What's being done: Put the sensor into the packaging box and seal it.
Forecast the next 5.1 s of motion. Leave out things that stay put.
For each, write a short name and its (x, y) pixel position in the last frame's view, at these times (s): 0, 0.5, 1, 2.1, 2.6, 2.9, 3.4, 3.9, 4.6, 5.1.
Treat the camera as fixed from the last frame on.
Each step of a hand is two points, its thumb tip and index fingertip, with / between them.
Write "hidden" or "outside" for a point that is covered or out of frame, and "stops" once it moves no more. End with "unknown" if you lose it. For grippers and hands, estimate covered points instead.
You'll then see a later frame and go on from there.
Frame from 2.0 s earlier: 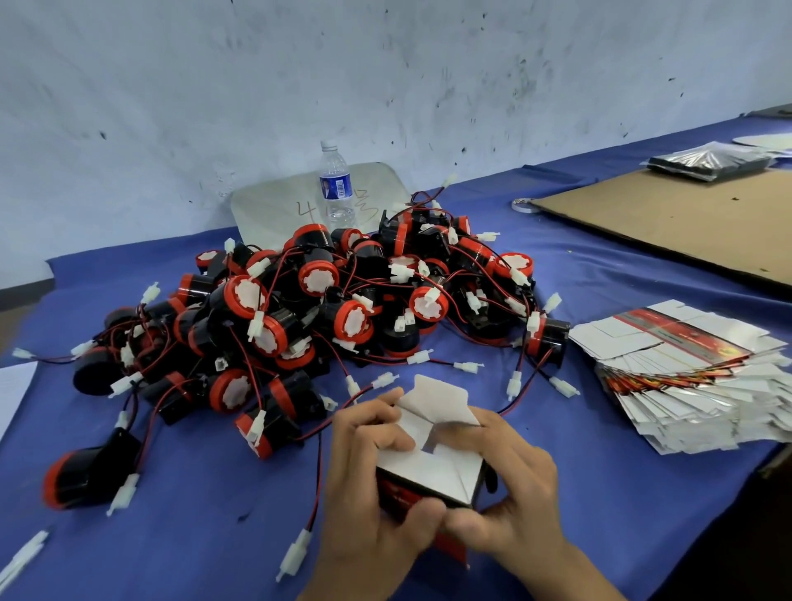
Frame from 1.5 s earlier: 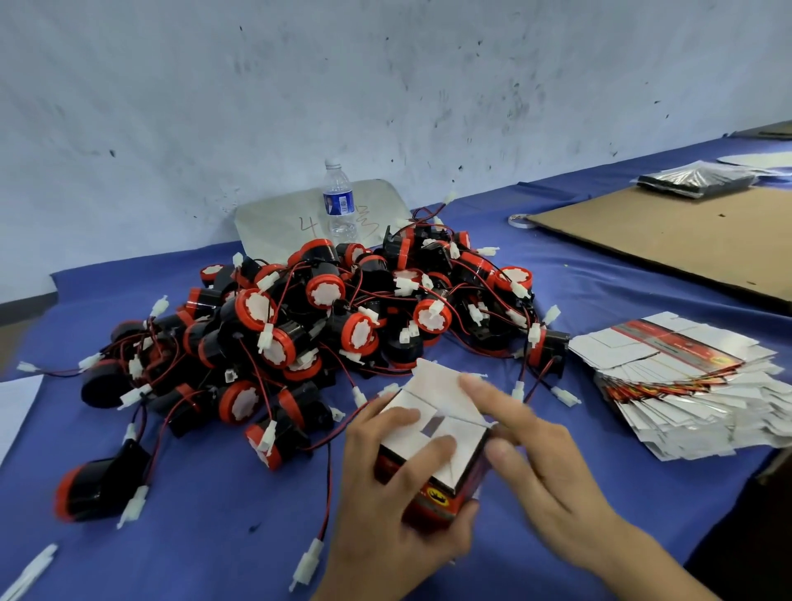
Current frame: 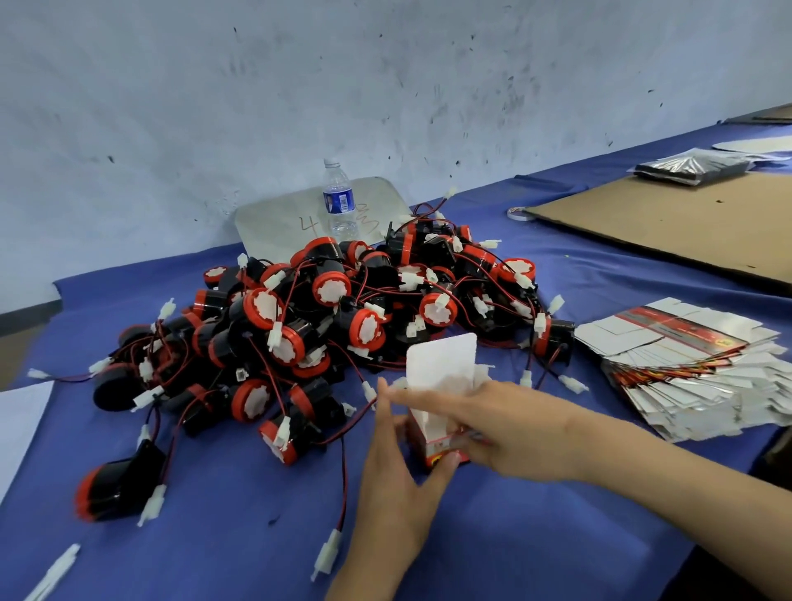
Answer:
red and white packaging box: (439, 424) hidden hidden (474, 460) (470, 456) (467, 455) (463, 453) (460, 445) (471, 435) (456, 432)
red and black wired sensor: (287, 437) hidden hidden (464, 454) (464, 449) (462, 449) (459, 448) (461, 445) (482, 441) (456, 432)

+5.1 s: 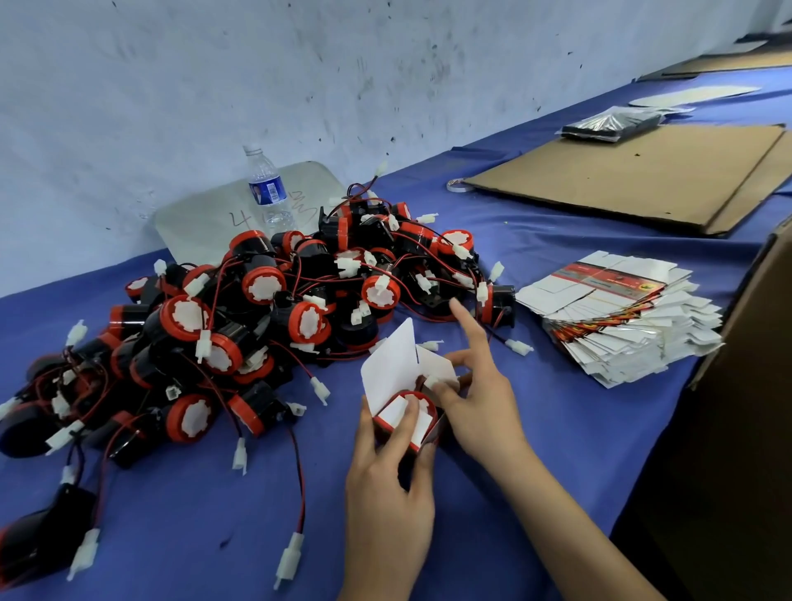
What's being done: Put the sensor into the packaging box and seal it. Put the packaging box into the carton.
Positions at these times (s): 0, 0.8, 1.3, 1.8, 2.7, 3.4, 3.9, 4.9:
red and white packaging box: (407, 415) (407, 413) (414, 419) (401, 425) (399, 419) (425, 412) (435, 423) hidden
left hand: (431, 443)/(422, 395) (420, 436)/(419, 412) (406, 430)/(416, 412) (372, 425)/(369, 413) (373, 414)/(379, 413) (429, 435)/(387, 376) (454, 447)/(417, 410) (382, 429)/(372, 391)
right hand: (434, 379)/(441, 304) (476, 371)/(449, 391) (385, 381)/(365, 368) (390, 418)/(369, 392) (400, 429)/(367, 386) (431, 390)/(411, 375) (431, 450)/(428, 397) (648, 284)/(591, 274)

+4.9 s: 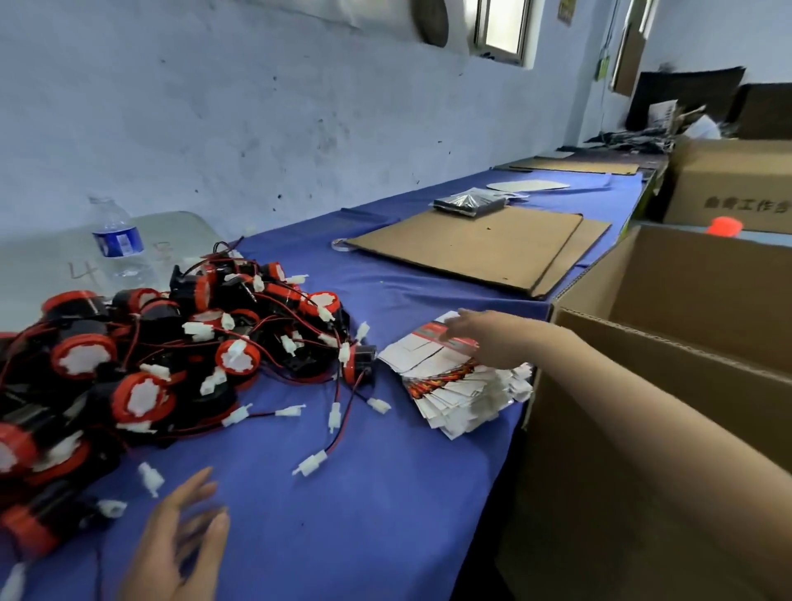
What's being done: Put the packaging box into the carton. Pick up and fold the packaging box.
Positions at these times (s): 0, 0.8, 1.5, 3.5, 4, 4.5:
red and white packaging box: (431, 344) (424, 345) (212, 468) (114, 542) (172, 531) (191, 517)
left hand: (225, 517)/(214, 473) (224, 513)/(228, 479) (244, 524)/(138, 465) (199, 513)/(181, 474) (102, 493)/(242, 480) (191, 505)/(255, 485)
right hand: (478, 343)/(438, 334) (474, 328)/(464, 335) (254, 435)/(282, 433) (187, 517)/(216, 409) (270, 517)/(229, 457) outside/(223, 445)

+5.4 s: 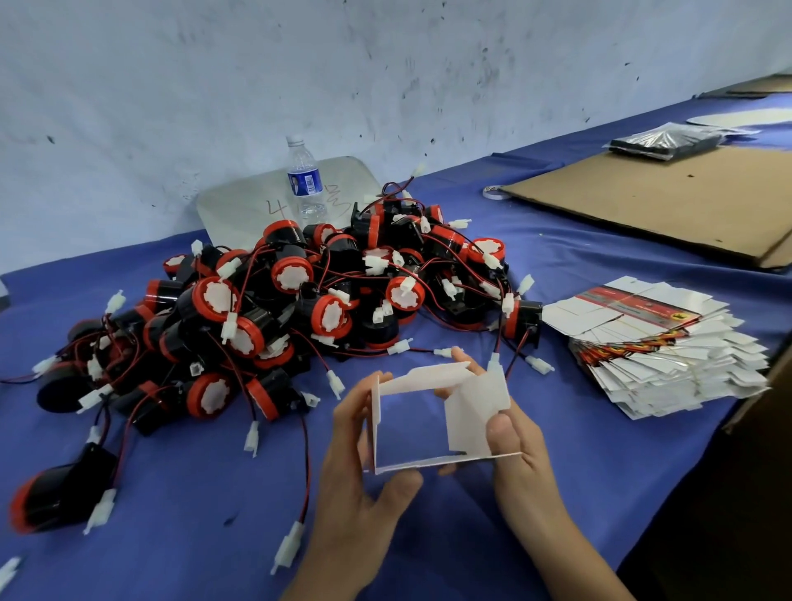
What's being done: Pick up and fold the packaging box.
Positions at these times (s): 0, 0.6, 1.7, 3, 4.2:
red and white packaging box: (439, 419) (424, 428) (415, 438) (431, 464) (419, 453)
left hand: (417, 458)/(379, 369) (396, 428)/(384, 383) (381, 441)/(403, 409) (399, 458)/(379, 373) (419, 457)/(356, 363)
right hand: (476, 399)/(445, 357) (456, 407)/(442, 358) (450, 449)/(446, 373) (431, 451)/(368, 365) (426, 447)/(345, 373)

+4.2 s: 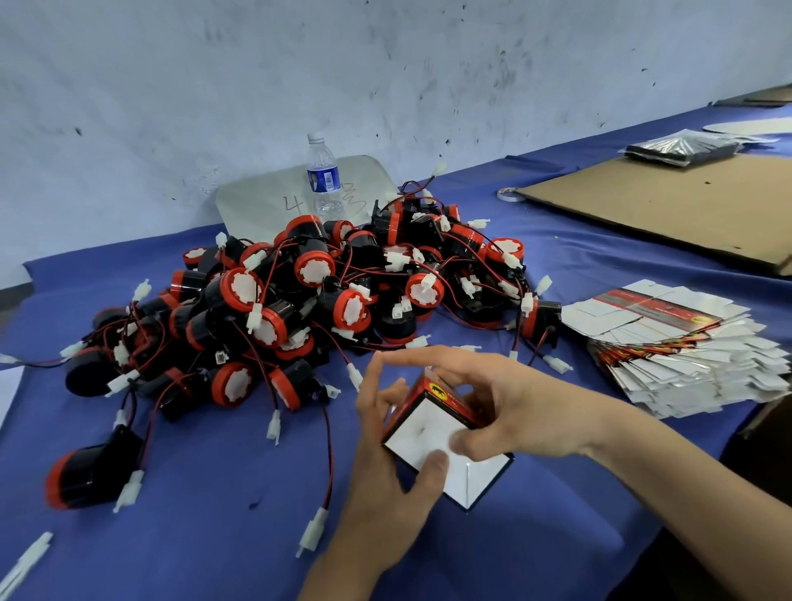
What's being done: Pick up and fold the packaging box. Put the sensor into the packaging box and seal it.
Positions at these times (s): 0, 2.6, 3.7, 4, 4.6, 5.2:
red and white packaging box: (445, 442) (427, 398) (426, 403) (418, 397) stops
red and black wired sensor: (295, 384) (427, 326) (416, 398) (415, 392) stops
left hand: (444, 448)/(384, 354) (425, 422)/(373, 339) (429, 431)/(394, 366) (429, 434)/(394, 357) (436, 433)/(389, 357) (435, 432)/(392, 357)
right hand: (452, 438)/(376, 362) (423, 310)/(420, 300) (408, 376)/(413, 372) (450, 372)/(417, 368) (519, 370)/(483, 356) (473, 322)/(473, 317)

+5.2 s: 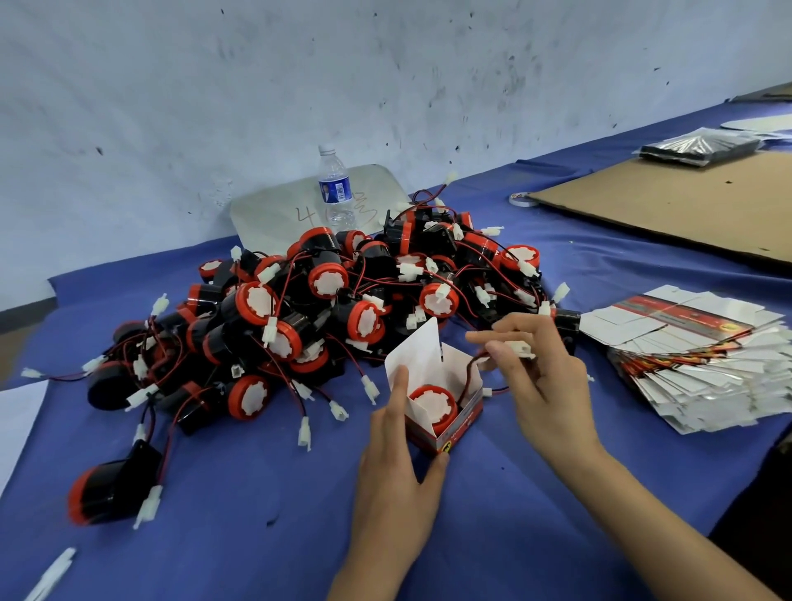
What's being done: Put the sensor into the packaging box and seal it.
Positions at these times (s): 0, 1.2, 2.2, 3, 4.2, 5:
red and white packaging box: (439, 410) (429, 409) (420, 408) (433, 415) (411, 409) (392, 426)
left hand: (453, 447)/(408, 372) (446, 446)/(399, 372) (435, 448)/(389, 372) (445, 456)/(406, 369) (433, 452)/(430, 405) (399, 434)/(405, 410)
right hand: (491, 336)/(491, 330) (456, 401)/(462, 377) (448, 396)/(440, 387) (456, 374)/(457, 378) (419, 397)/(438, 365) (407, 441)/(399, 395)

